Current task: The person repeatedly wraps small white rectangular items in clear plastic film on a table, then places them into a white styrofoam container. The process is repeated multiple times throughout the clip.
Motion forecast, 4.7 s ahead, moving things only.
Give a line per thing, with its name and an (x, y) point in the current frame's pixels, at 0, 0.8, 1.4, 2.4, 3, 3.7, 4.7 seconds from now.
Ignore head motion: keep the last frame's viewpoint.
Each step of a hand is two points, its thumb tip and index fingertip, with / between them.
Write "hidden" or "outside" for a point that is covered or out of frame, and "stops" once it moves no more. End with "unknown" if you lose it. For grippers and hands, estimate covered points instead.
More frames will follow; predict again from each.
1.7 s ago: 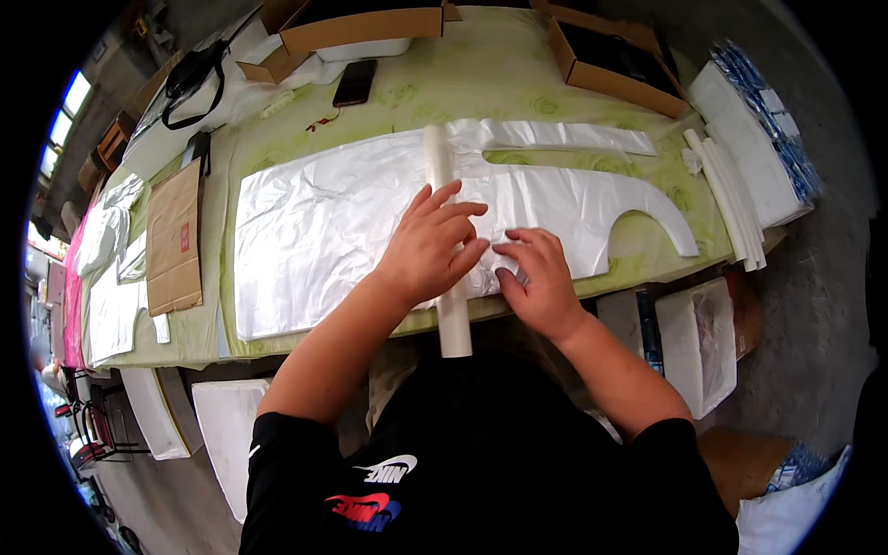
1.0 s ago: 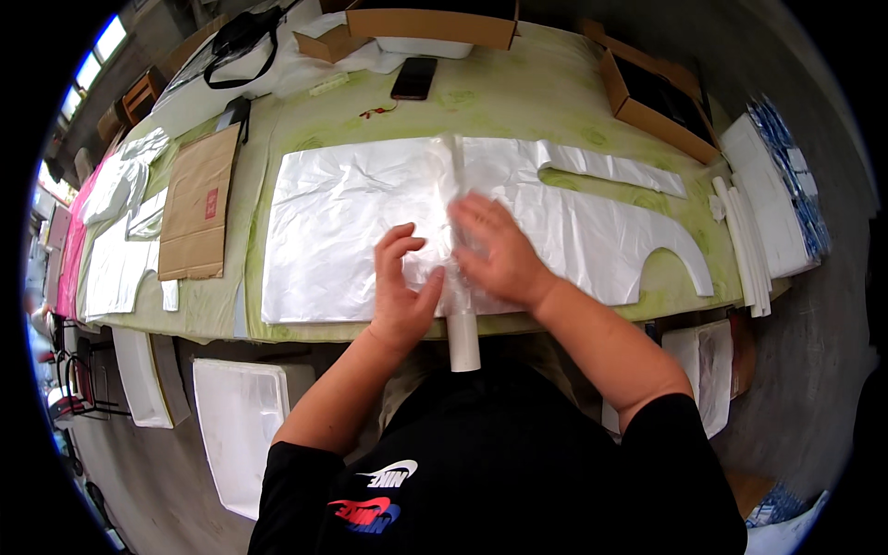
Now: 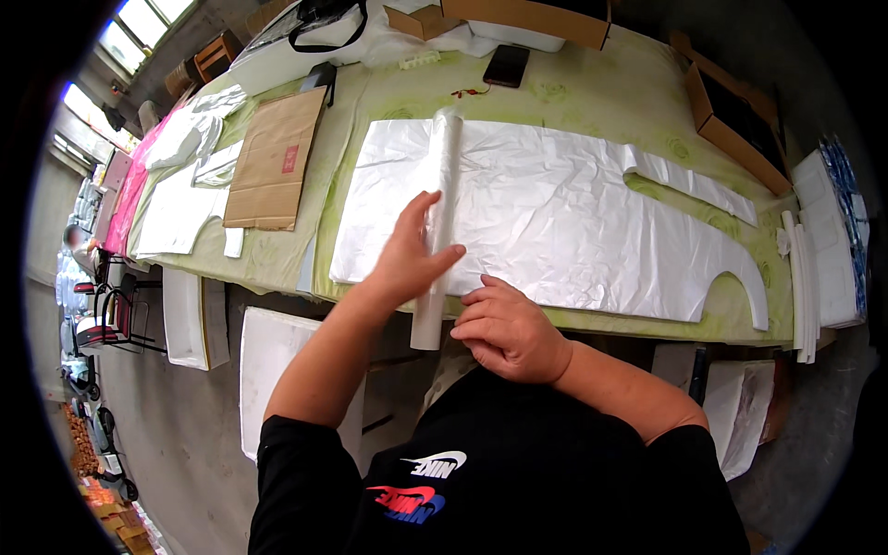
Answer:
long white rolling tube: (437, 229) (496, 233) (378, 201) (522, 241) (557, 244) (581, 266) (630, 368)
thin translucent plastic apron: (409, 205) (447, 209) (377, 193) (515, 219) (550, 220) (571, 242) (566, 245)
left hand: (456, 248)/(438, 197) (506, 255)/(509, 214) (390, 213)/(372, 170) (528, 198)/(489, 169) (569, 222)/(544, 168) (527, 146)/(506, 114) (537, 165)/(526, 161)
right hand: (473, 346)/(462, 336) (508, 341)/(500, 329) (530, 344)/(527, 336) (526, 344)/(546, 265) (560, 360)/(581, 282) (595, 375)/(616, 306) (646, 477)/(659, 427)

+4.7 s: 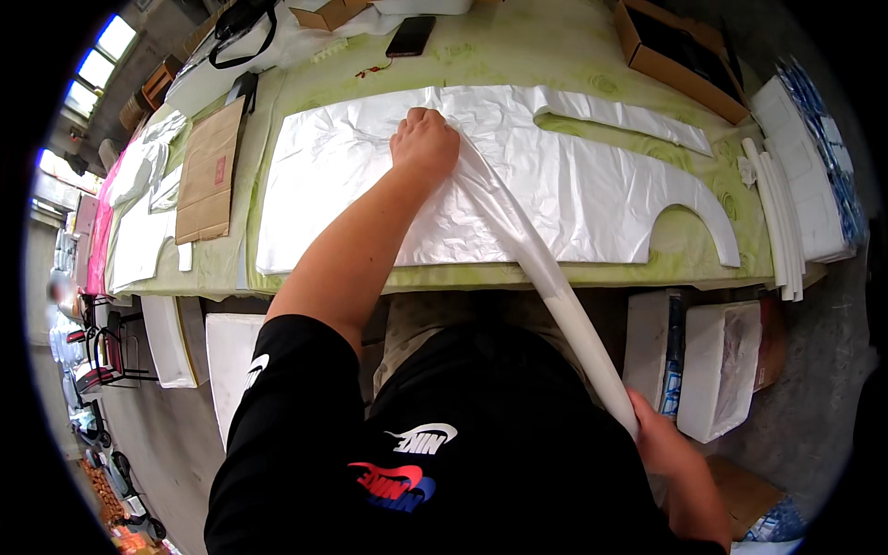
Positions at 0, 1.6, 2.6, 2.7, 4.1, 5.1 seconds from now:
long white rolling tube: (572, 322) (578, 146) stops
thin translucent plastic apron: (493, 201) (497, 227) (496, 204) (496, 205) (499, 216) (461, 309)
left hand: (446, 125)/(438, 124) (467, 274)/(499, 237) (508, 263)/(505, 196) (507, 264)/(504, 198) (492, 220)/(489, 193) (454, 288)/(465, 284)
right hand: (616, 440)/(622, 384) (555, 266)/(544, 221) (514, 217)/(524, 206) (516, 224)/(526, 209) (519, 218)/(530, 222) (474, 281)/(473, 261)

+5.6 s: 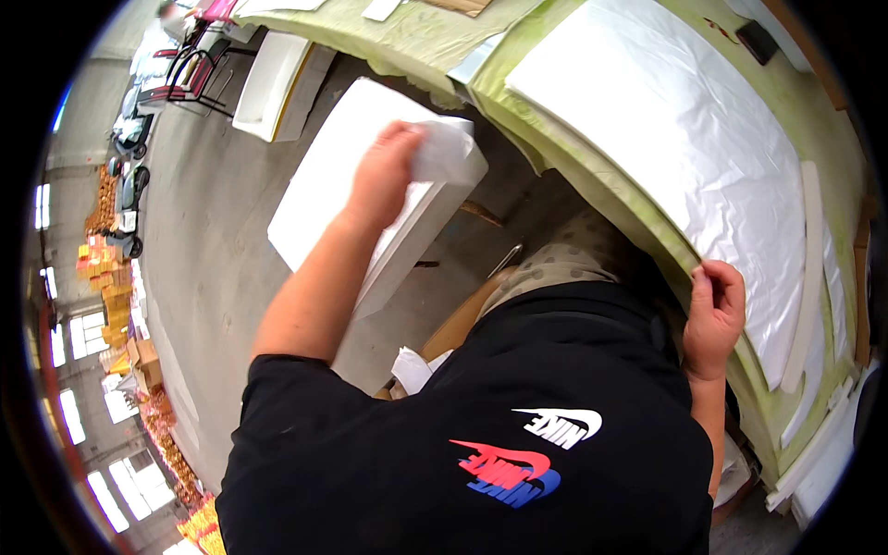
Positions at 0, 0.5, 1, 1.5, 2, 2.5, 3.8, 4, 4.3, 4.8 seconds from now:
thin translucent plastic apron: (441, 150) (385, 181) (384, 184) (389, 201) (382, 188) (391, 214) (394, 222) (380, 205) (381, 196) (376, 187)
left hand: (416, 138)/(424, 138) (370, 163)/(370, 155) (378, 168)/(366, 159) (371, 183)/(366, 189) (379, 183)/(364, 173) (382, 203)/(378, 213) (396, 210)/(398, 215) (390, 207)/(369, 196) (386, 202)/(371, 180) (379, 192)/(368, 177)

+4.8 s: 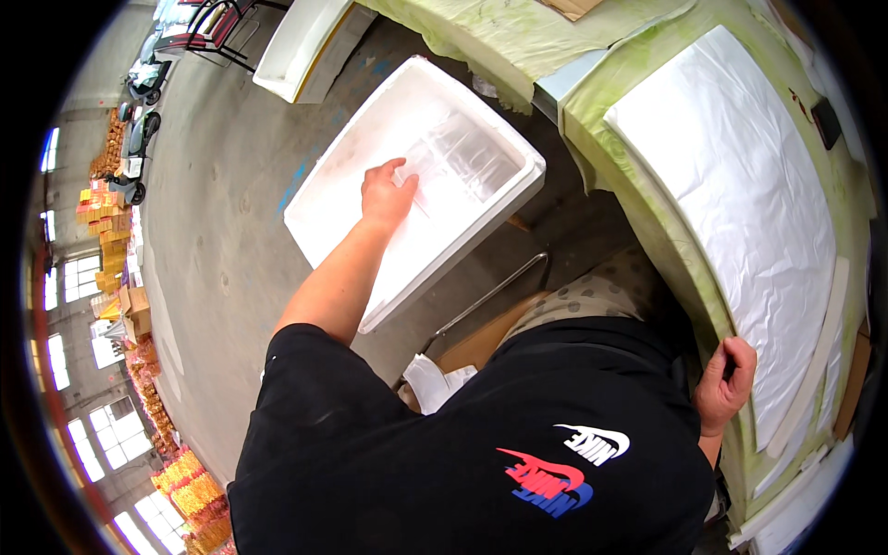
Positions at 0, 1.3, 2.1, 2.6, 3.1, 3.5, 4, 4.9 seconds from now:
long white rolling tube: (824, 358) (824, 358) (802, 372) (794, 386) stops
thin translucent plastic apron: (756, 219) (756, 219) (756, 219) (747, 263) (750, 264) (752, 270) (752, 267) (764, 285)
left hand: (414, 181)/(403, 163) (413, 164)/(404, 147) (764, 377)/(793, 377) (757, 412)/(765, 399) (774, 403)/(773, 394) (769, 404)/(768, 394) (773, 404)/(772, 394) (789, 404)/(787, 393)
right hand: (722, 346)/(728, 341) (713, 349)/(721, 345) (726, 416)/(751, 402) (702, 438)/(717, 424) (747, 454)/(761, 455) (738, 434)/(751, 432) (763, 426)/(771, 425) (764, 432)/(776, 427)

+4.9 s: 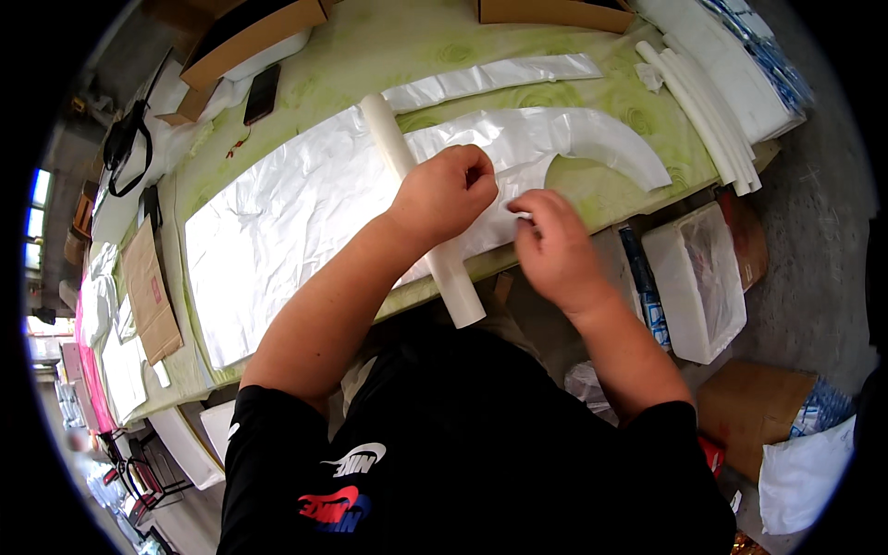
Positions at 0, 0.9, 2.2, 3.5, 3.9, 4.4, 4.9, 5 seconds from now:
long white rolling tube: (420, 208) (420, 208) (407, 209) (376, 223) stops
thin translucent plastic apron: (388, 201) (417, 184) (385, 207) (389, 202) (392, 202) (389, 206) (393, 189) (389, 190)
left hand: (487, 181)/(483, 179) (315, 127)/(308, 115) (405, 227)/(378, 174) (422, 262)/(402, 206) (411, 265)/(396, 214) (409, 263)/(394, 213) (409, 256)/(395, 207) (410, 256)/(397, 207)
right hand: (524, 218)/(520, 198) (553, 131)/(576, 98) (474, 220)/(465, 197) (422, 187)/(413, 155) (431, 106)/(447, 75) (545, 109)/(554, 65) (449, 142)/(456, 108) (431, 159)/(428, 121)

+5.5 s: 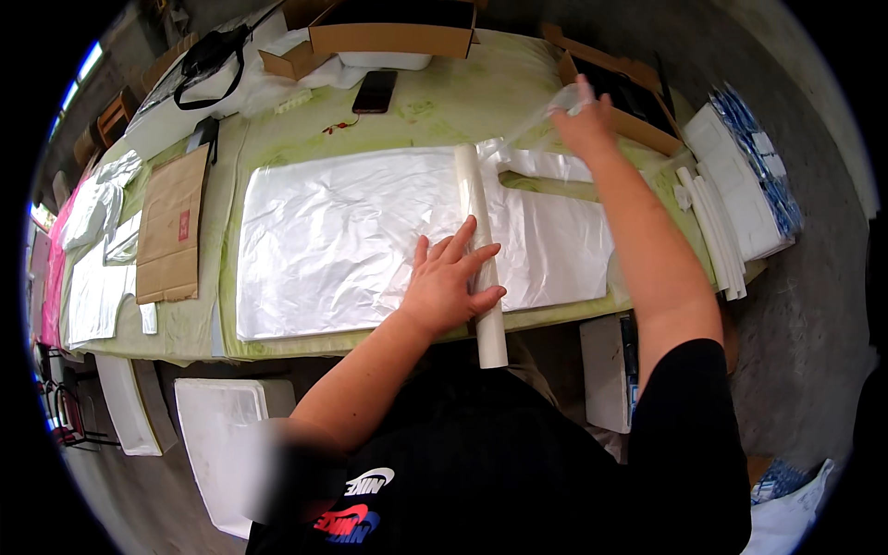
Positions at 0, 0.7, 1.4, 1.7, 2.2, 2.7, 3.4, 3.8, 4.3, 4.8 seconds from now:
long white rolling tube: (480, 253) (460, 257) (423, 259) (414, 256) (361, 261) (289, 264) (220, 262) (355, 244) (451, 259) (473, 279)
thin translucent plastic apron: (437, 236) (378, 246) (353, 248) (345, 247) (314, 248) (279, 251) (222, 242) (344, 220) (442, 240) (460, 259)
left hand: (496, 294)/(495, 248) (434, 249)/(441, 222) (376, 184)/(366, 160) (372, 203)/(364, 166) (372, 270)/(362, 254) (303, 276)/(293, 228) (240, 251)/(220, 235) (364, 215)/(312, 187) (441, 195)/(423, 162) (415, 176)/(407, 171)
right hand: (544, 110)/(570, 78) (457, 313)/(447, 286) (400, 335)/(384, 325) (383, 339)/(364, 330) (413, 356)/(399, 351) (438, 364)/(426, 359) (460, 357)/(450, 351) (428, 342)/(417, 281) (479, 341)/(472, 287) (513, 360)/(506, 304)

